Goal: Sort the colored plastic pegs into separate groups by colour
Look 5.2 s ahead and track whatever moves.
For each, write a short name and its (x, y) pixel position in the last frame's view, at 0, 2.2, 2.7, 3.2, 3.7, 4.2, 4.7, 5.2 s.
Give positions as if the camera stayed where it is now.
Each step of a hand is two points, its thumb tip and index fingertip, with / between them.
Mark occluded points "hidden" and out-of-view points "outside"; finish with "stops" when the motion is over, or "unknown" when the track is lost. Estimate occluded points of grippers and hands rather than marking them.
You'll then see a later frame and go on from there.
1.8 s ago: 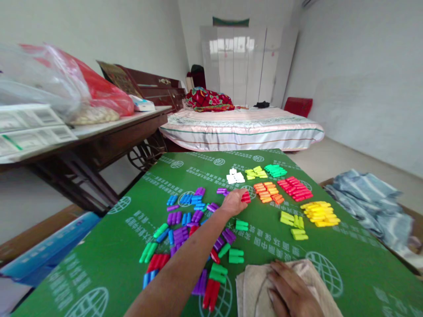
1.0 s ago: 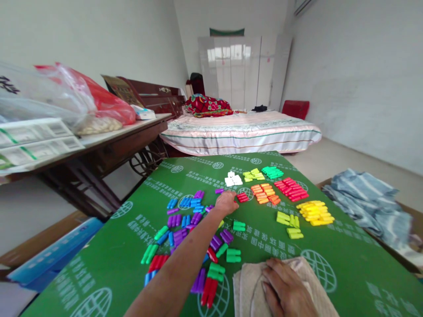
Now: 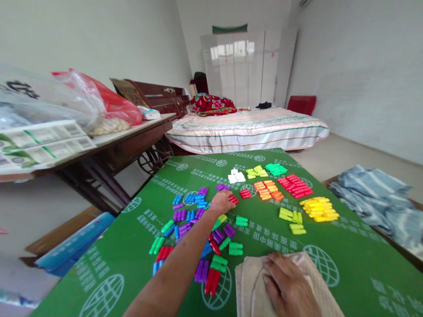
small bunch of red pegs: (233, 199) hidden (241, 193) (237, 196) stops
small bunch of red pegs: (196, 227) (196, 227) (196, 227) (196, 227) (196, 227) (196, 227) (197, 235) (238, 207)
left hand: (234, 206)/(233, 198) (244, 198)/(242, 194) (243, 201)/(242, 196) (209, 201)/(211, 196) (151, 230)/(148, 225) (152, 228)/(146, 228) stops

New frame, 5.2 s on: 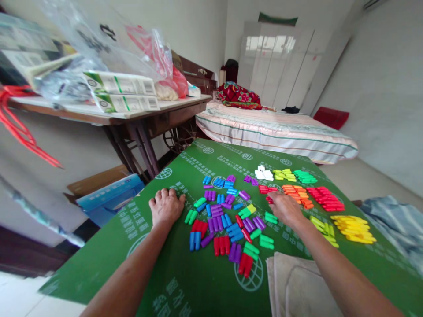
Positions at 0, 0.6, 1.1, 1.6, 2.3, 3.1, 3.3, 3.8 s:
bunch of four red pegs: (222, 245) (222, 245) (222, 245) (222, 245) (221, 249) (263, 204) (266, 198) (266, 201)
right hand: (271, 204)/(268, 201) (280, 203)/(277, 200) (282, 201)/(278, 202) (282, 200)/(278, 199) (225, 256)/(222, 255) (260, 207)/(258, 203) (265, 202)/(261, 195) (266, 200)/(266, 199)

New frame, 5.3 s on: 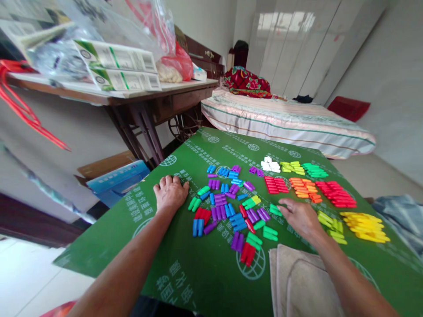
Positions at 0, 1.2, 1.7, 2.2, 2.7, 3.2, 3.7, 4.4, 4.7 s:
cluster of red pegs: (248, 254) (249, 258) (246, 251) (246, 249) (246, 246) (245, 245) (282, 179) stops
right hand: (280, 207)/(277, 204) (261, 264)/(248, 260) (252, 255)/(250, 258) (255, 251)/(252, 254) (255, 250)/(248, 248) (250, 250)/(248, 244) (285, 182)/(283, 180) (284, 182)/(281, 177) (274, 199)/(271, 197)

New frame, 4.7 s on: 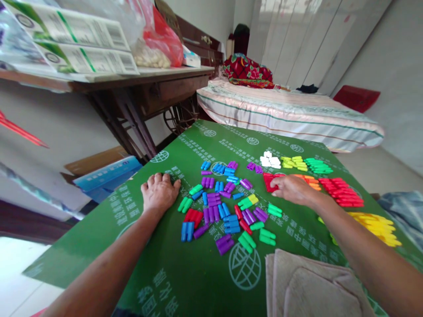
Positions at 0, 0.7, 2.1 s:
right hand: (272, 199)/(269, 196) (242, 232)/(247, 233) (253, 200)/(254, 203)

